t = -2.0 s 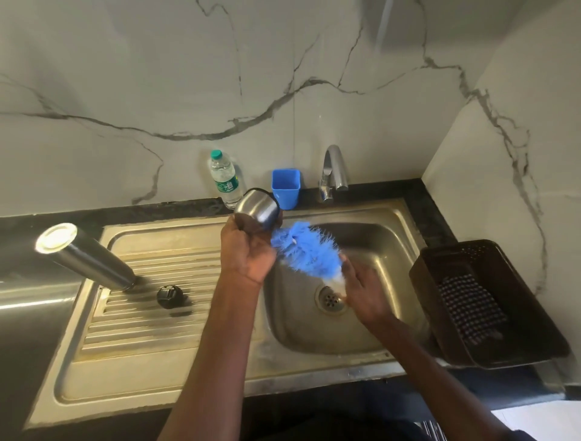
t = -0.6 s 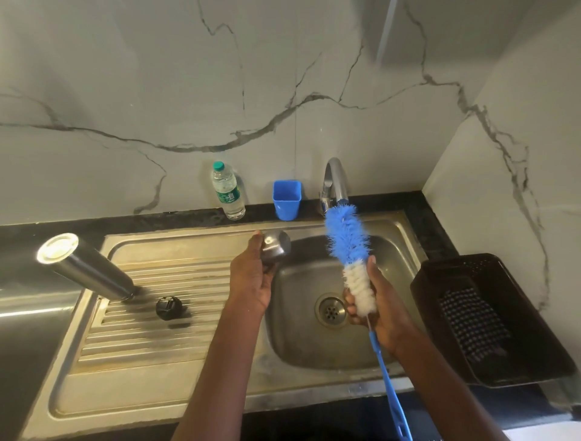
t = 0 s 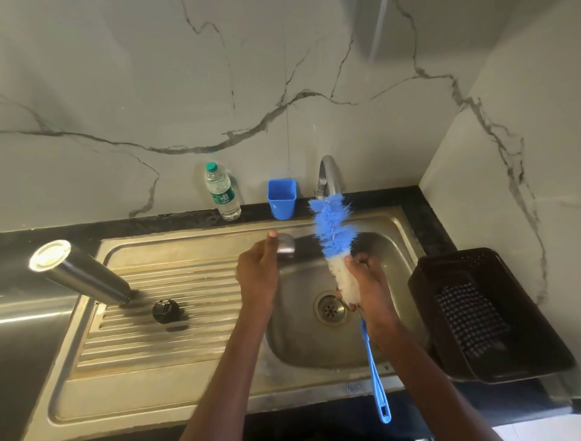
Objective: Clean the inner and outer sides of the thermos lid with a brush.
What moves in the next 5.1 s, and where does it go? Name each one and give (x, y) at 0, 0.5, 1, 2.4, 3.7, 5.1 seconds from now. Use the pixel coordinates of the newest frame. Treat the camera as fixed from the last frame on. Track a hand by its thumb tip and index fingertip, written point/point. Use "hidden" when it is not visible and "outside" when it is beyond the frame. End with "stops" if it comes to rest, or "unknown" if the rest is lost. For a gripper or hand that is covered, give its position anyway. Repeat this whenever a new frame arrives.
steel thermos cup lid: (285, 245) (291, 237) (258, 218) (275, 226) (255, 253) (267, 223)
blue and white bottle brush: (339, 252) (334, 238) (337, 265) (322, 247) (290, 236) (321, 277)
left hand: (273, 232)/(281, 242) (280, 233)/(295, 232) (238, 218)/(255, 212) (243, 219)/(281, 241) (240, 214)/(259, 207) (201, 213)/(265, 220)
right hand: (344, 262)/(348, 265) (319, 253)/(334, 230) (332, 283)/(343, 254) (321, 258)/(322, 237) (302, 244)/(290, 233) (328, 282)/(325, 270)

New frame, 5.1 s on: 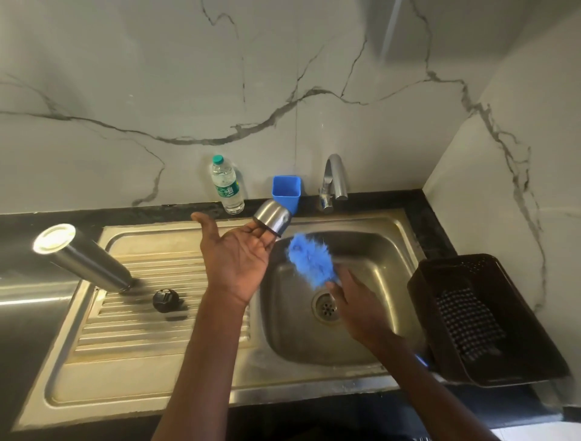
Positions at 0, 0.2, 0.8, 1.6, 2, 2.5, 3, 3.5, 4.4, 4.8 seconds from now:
steel thermos cup lid: (272, 217) (261, 222) (233, 241) (263, 250) (268, 251) (269, 254) (228, 293) (175, 292) (161, 262) (160, 270)
blue and white bottle brush: (322, 274) (324, 255) (318, 265) (329, 257) (316, 240) (331, 236) (304, 256) (241, 275) (220, 283) (229, 284)
left hand: (208, 204)/(271, 215) (202, 213)/(261, 217) (218, 244)/(228, 239) (265, 262)/(263, 255) (269, 267)/(264, 259) (267, 260)/(267, 253) (239, 280)/(232, 279) (175, 273)/(164, 276) (171, 259)/(154, 255) (168, 268)/(145, 263)
right hand: (330, 280)/(327, 267) (328, 264)/(324, 251) (316, 272)/(311, 265) (321, 267)/(331, 254) (291, 263)/(305, 245) (311, 254)/(322, 245) (289, 272)/(305, 259) (224, 296)/(237, 276) (207, 304)/(215, 287) (216, 305)/(229, 282)

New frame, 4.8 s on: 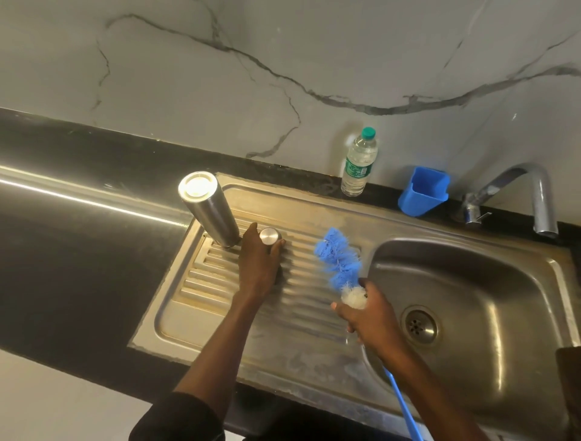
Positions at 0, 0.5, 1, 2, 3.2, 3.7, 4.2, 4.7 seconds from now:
black thermos stopper: hidden (280, 277) (329, 275) (415, 287) (456, 292) (444, 288) (438, 296) (442, 291)
blue and white bottle brush: (350, 284) (369, 290) (401, 296) (486, 314) (515, 311) (525, 305) (515, 324) (519, 310)
left hand: (281, 241)/(257, 227) (300, 282)/(286, 273) (343, 281)/(325, 277) (413, 285)/(403, 272) (440, 273)/(450, 283) (430, 285)/(430, 263) (432, 291)/(429, 263) (419, 291)/(429, 266)
right hand: (332, 302)/(348, 281) (356, 311)/(372, 290) (389, 319)/(401, 298) (489, 334)/(491, 301) (521, 333)/(532, 295) (533, 327)/(548, 286) (530, 343)/(540, 300) (537, 331)/(534, 295)

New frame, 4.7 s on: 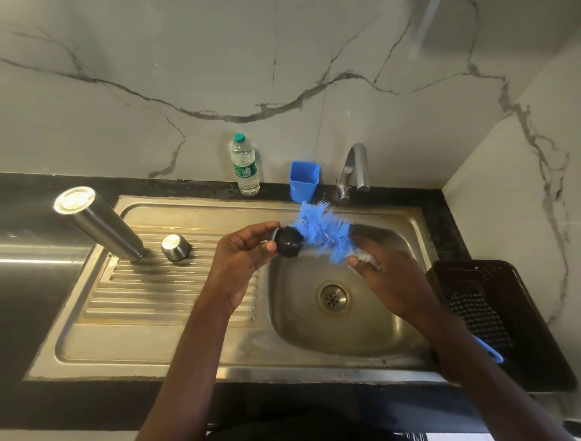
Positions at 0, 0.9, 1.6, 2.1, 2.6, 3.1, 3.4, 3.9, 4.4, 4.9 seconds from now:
black thermos stopper: (288, 242) hidden (277, 232) (275, 249) (291, 250) (281, 249) (273, 228) (280, 235) (287, 238) (271, 247)
blue and white bottle brush: (340, 243) (328, 255) (341, 240) (330, 259) (346, 253) (340, 261) (326, 261) (335, 247) (345, 244) (322, 266)
left hand: (274, 248)/(276, 226) (275, 235)/(281, 238) (259, 226)/(279, 233) (281, 242)/(293, 244) (276, 252)/(292, 255) (278, 247)/(288, 253) (278, 239)/(286, 243) (272, 240)/(284, 241) (270, 228)/(283, 243) (277, 257)/(282, 260)
right hand: (352, 254)/(349, 230) (343, 273)/(341, 236) (347, 260)/(347, 227) (344, 279)/(340, 246) (361, 268)/(357, 237) (352, 275)/(348, 243) (343, 273)/(342, 242) (345, 267)/(345, 237) (348, 262)/(346, 236) (334, 286)/(332, 253)

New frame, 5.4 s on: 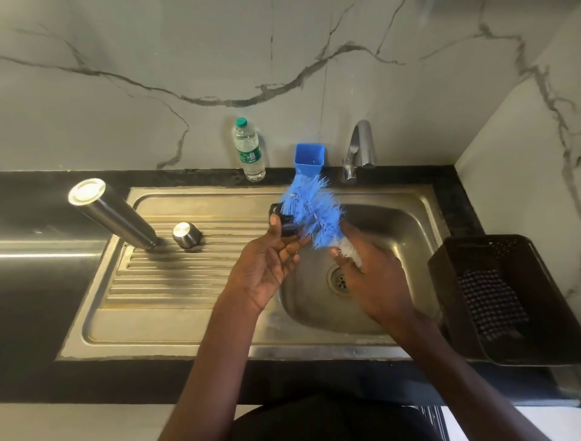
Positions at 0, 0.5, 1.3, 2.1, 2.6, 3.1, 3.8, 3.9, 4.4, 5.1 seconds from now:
black thermos stopper: (282, 221) (297, 217) (301, 221) (252, 246) (205, 233) (228, 227) (229, 231) stops
blue and white bottle brush: (327, 231) (343, 237) (352, 232) (312, 267) (306, 255) (284, 235) (307, 198) (313, 173) (321, 121) (313, 131)
left hand: (280, 220)/(294, 223) (294, 230)/(294, 216) (299, 233)/(295, 208) (241, 233)/(268, 243) (188, 228)/(210, 228) (236, 240)/(227, 218) (250, 231)/(235, 209) (261, 224)/(251, 203) (276, 236)/(273, 219) (274, 233)/(272, 218)
right hand: (335, 251)/(339, 217) (348, 257)/(353, 228) (356, 247)/(358, 228) (321, 285)/(324, 253) (310, 270)/(312, 242) (280, 251)/(288, 242) (321, 181)/(305, 185) (329, 153)/(313, 165) (333, 95)/(320, 116) (324, 118)/(306, 135)

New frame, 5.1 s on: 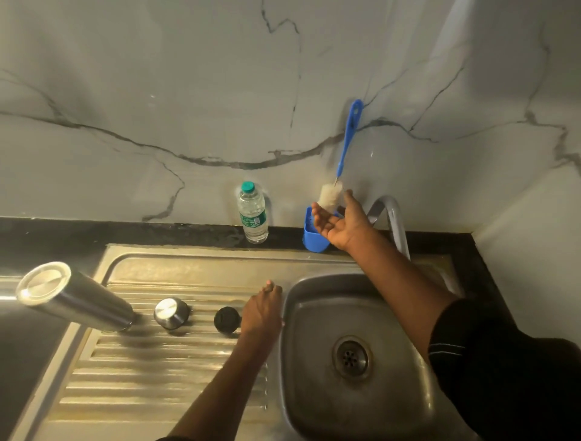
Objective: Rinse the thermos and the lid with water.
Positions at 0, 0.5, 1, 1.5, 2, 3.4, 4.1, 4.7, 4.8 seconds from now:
steel thermos body: (77, 299) (77, 299) (77, 299) (77, 299) (77, 308) (362, 331) (363, 309) (358, 312) (358, 312)
left hand: (277, 312)/(276, 292) (279, 322)/(275, 299) (243, 396)/(239, 367) (132, 399)/(127, 377) (115, 389)/(110, 384) (371, 331)/(366, 311) (367, 250)/(371, 246) (366, 253)/(368, 247) (365, 254)/(368, 248)
right hand: (344, 189)/(321, 205) (331, 283)/(328, 281) (288, 385)/(286, 371) (158, 381)/(160, 352) (19, 329)/(20, 264) (349, 348)/(367, 323) (355, 316)/(370, 294) (348, 320)/(364, 296) (347, 321)/(363, 297)

